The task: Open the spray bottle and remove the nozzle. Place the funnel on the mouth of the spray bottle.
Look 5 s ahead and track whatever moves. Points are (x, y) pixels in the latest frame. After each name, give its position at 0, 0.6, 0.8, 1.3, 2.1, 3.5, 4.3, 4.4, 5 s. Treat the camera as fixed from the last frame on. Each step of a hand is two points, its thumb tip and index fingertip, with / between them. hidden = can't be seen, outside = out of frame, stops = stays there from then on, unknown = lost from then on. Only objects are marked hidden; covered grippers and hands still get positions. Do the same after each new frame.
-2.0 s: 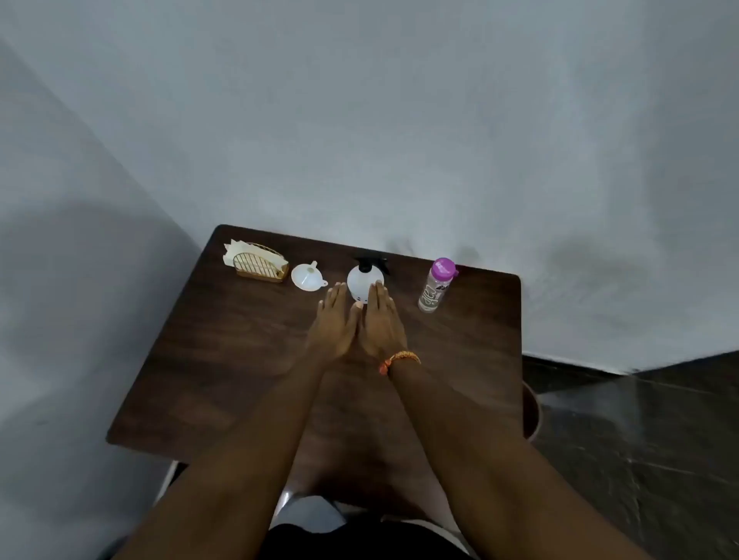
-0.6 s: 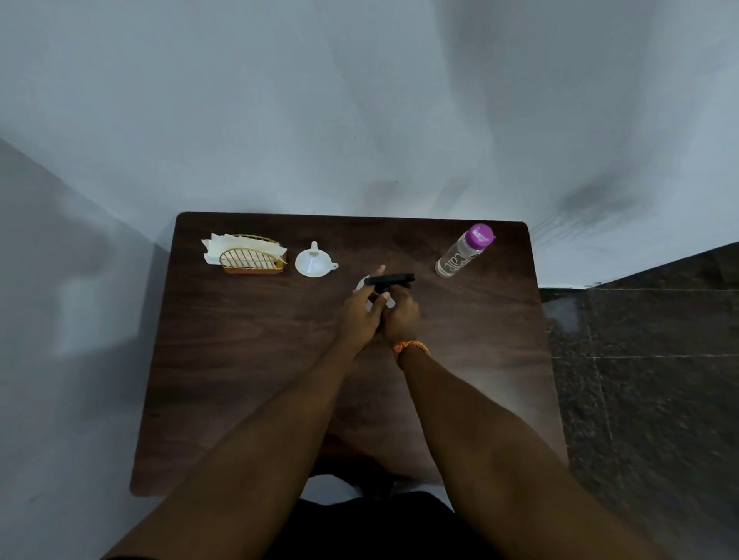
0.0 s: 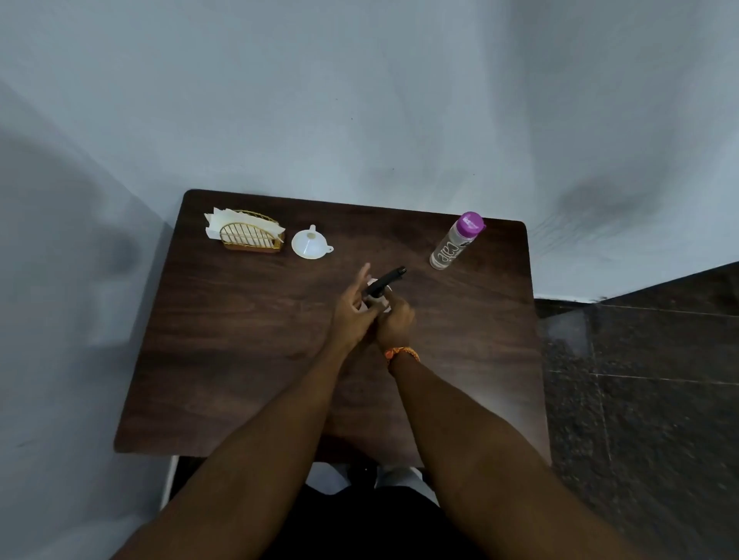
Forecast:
white spray bottle: (376, 303) (384, 320) (387, 322) (385, 328) (385, 327) (379, 328) stops
black spray nozzle with tube: (383, 283) (377, 292) (379, 303) (375, 309) (308, 267) (347, 332) stops
white funnel: (309, 244) (309, 244) (309, 244) (309, 244) (309, 244) (309, 244) (319, 245) (320, 248) (368, 254)
left hand: (386, 307)/(375, 274) (395, 321)/(375, 298) (393, 324)/(391, 299) (390, 324)/(388, 307) (341, 287)/(334, 290) (322, 284)/(324, 286) (303, 241)/(303, 239) (303, 243)/(304, 243) (348, 256)/(353, 260)
right hand: (375, 300)/(373, 292) (383, 315)/(380, 299) (384, 314)/(382, 302) (380, 314)/(383, 307) (384, 329)/(393, 322) (396, 347)/(400, 307) (332, 257)/(332, 249) (333, 258)/(334, 251) (391, 239)/(381, 238)

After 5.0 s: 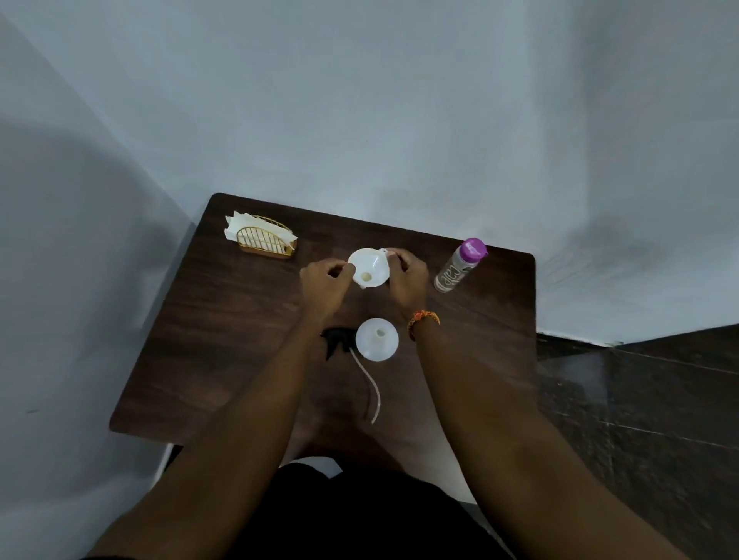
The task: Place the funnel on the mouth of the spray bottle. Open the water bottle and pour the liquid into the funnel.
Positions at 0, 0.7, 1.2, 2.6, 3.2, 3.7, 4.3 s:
white funnel: (368, 268) (385, 313) (384, 316) (382, 327) stops
clear water bottle: (454, 270) (454, 270) (454, 270) (454, 270) (455, 269) (447, 271) (420, 288)
purple bottle cap: (472, 249) (472, 249) (472, 249) (472, 249) (472, 250) (460, 252) (437, 250)
left hand: (348, 267)/(352, 272) (362, 307)/(360, 333) (363, 310)/(361, 333) (365, 316)/(365, 328) (417, 255)/(409, 272) (460, 265)/(469, 243) (455, 256)/(428, 246)
right hand: (392, 256)/(383, 254) (407, 294)/(396, 296) (407, 295)/(396, 296) (407, 312)/(398, 313) (450, 290)/(460, 287) (445, 268)/(460, 250) (420, 266)/(431, 262)

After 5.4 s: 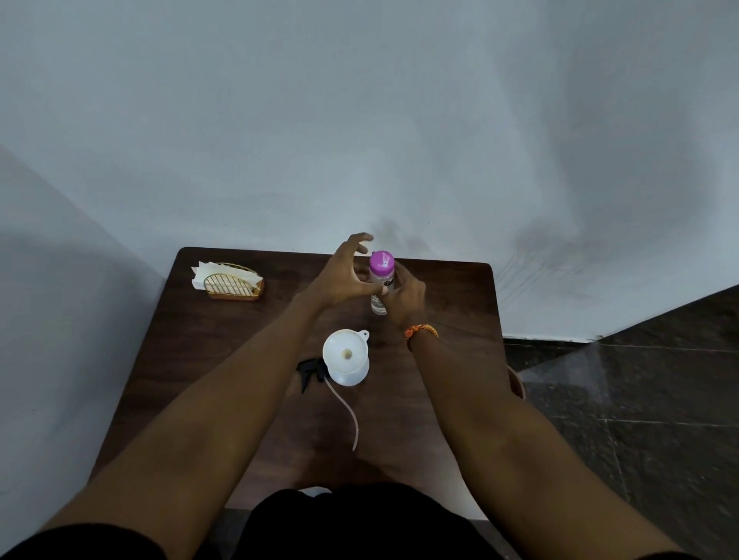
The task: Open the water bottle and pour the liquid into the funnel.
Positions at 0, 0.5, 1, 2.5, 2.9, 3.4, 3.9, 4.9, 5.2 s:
clear water bottle: (380, 293) (368, 290) (373, 278) (388, 340) (397, 369) (406, 380) (403, 382) (408, 376) (409, 375)
purple bottle cap: (382, 262) (369, 259) (351, 235) (318, 337) stops
left hand: (387, 290)/(374, 245) (372, 278)/(376, 242) (364, 248)/(353, 232) (330, 332)/(331, 324) (332, 342)/(333, 333) (329, 344)/(330, 334) (327, 341)/(330, 332) stops
right hand: (376, 284)/(384, 263) (358, 279)/(370, 260) (362, 278)/(373, 261) (371, 347)/(374, 320) (370, 369)/(378, 351) (373, 377)/(384, 362) (373, 379)/(386, 368) (378, 373)/(386, 362) (379, 373)/(387, 361)

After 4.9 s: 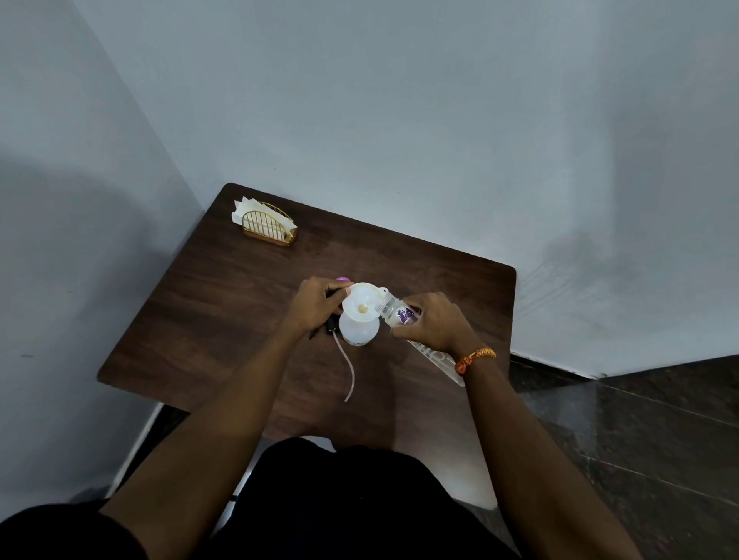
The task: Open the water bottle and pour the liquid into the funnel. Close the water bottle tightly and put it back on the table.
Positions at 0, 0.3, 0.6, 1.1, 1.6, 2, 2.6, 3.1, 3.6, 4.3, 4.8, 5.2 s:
clear water bottle: (419, 334) (420, 333) (421, 333) (421, 334) (422, 335) (422, 335) (421, 335) (421, 334) (421, 334) (410, 319) (425, 289) (411, 275)
purple bottle cap: (343, 279) (343, 279) (343, 279) (343, 279) (343, 279) (343, 279) (343, 279) (343, 279) (343, 279) (343, 279) (345, 278) (362, 254)
left hand: (346, 291)/(350, 284) (346, 288)/(349, 281) (346, 289)/(350, 282) (346, 289)/(350, 282) (346, 290)/(349, 283) (347, 290)/(350, 282) (346, 290)/(350, 283) (346, 291)/(349, 283) (345, 291)/(350, 283) (348, 273)/(350, 286) (343, 288)/(346, 276) unknown
right hand: (391, 328)/(400, 321) (391, 328)/(400, 320) (392, 329)/(401, 322) (393, 329)/(402, 324) (392, 330)/(402, 323) (392, 330)/(405, 326) (394, 330)/(410, 327) (393, 329)/(405, 323) (392, 329)/(407, 325) (392, 320)/(397, 294) (412, 298)/(419, 275) (400, 278)/(413, 261)

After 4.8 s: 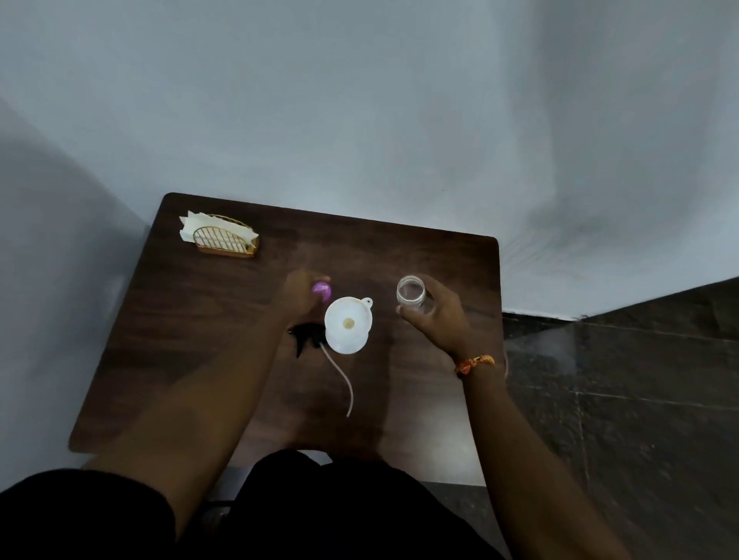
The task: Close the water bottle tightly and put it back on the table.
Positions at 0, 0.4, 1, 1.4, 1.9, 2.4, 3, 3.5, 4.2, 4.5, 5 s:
clear water bottle: (413, 297) (395, 282) (379, 256) (381, 256) (406, 244) (410, 240) (418, 237) (423, 245) (433, 245) (417, 242) (420, 253)
purple bottle cap: (322, 291) (338, 268) (374, 218) (378, 218) (405, 192) (417, 191) (427, 185) (438, 197) (445, 201) (441, 213) (435, 222)
right hand: (400, 308)/(404, 282) (384, 285)/(394, 263) (363, 245)/(373, 226) (362, 236)/(376, 220) (391, 217)/(406, 193) (399, 216)/(413, 193) (408, 213)/(421, 190) (417, 221)/(428, 202) (428, 223)/(441, 205) (422, 234)/(434, 214) (417, 244)/(438, 226)

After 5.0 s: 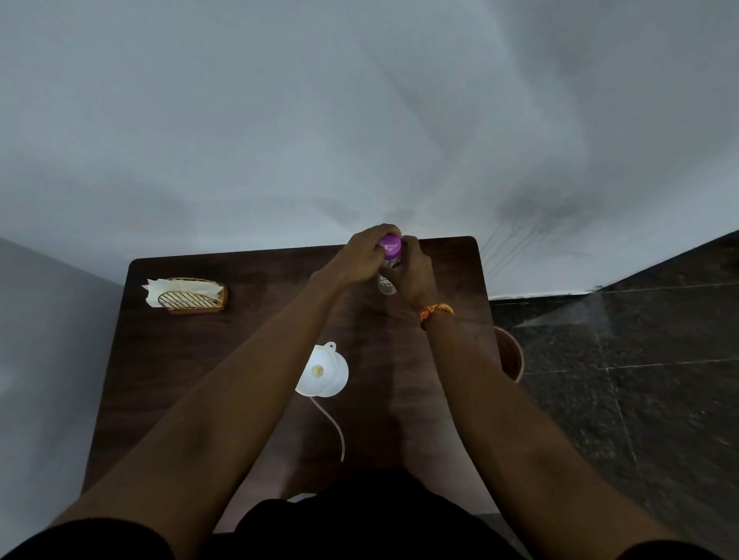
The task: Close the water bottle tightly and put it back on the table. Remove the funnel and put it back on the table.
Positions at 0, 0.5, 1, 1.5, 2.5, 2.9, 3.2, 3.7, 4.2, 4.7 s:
white funnel: (319, 368) (319, 368) (319, 368) (313, 369) (313, 358) (282, 323) (242, 294) (238, 289) (247, 293) (240, 296)
left hand: (375, 252)/(396, 240) (390, 260)/(387, 235) (318, 281)/(319, 268) (290, 356)/(295, 354) (291, 348)/(295, 342) (259, 312)/(264, 305) (220, 278)/(229, 277) (220, 274)/(230, 274) (232, 284)/(238, 287) (204, 280)/(211, 279)
right hand: (377, 270)/(397, 246) (373, 282)/(400, 246) (398, 313)/(437, 287) (321, 338)/(329, 351) (319, 335)/(318, 340) (291, 309)/(292, 313) (252, 279)/(254, 279) (256, 285)/(254, 281) (259, 295)/(257, 288) (257, 305)/(262, 289)

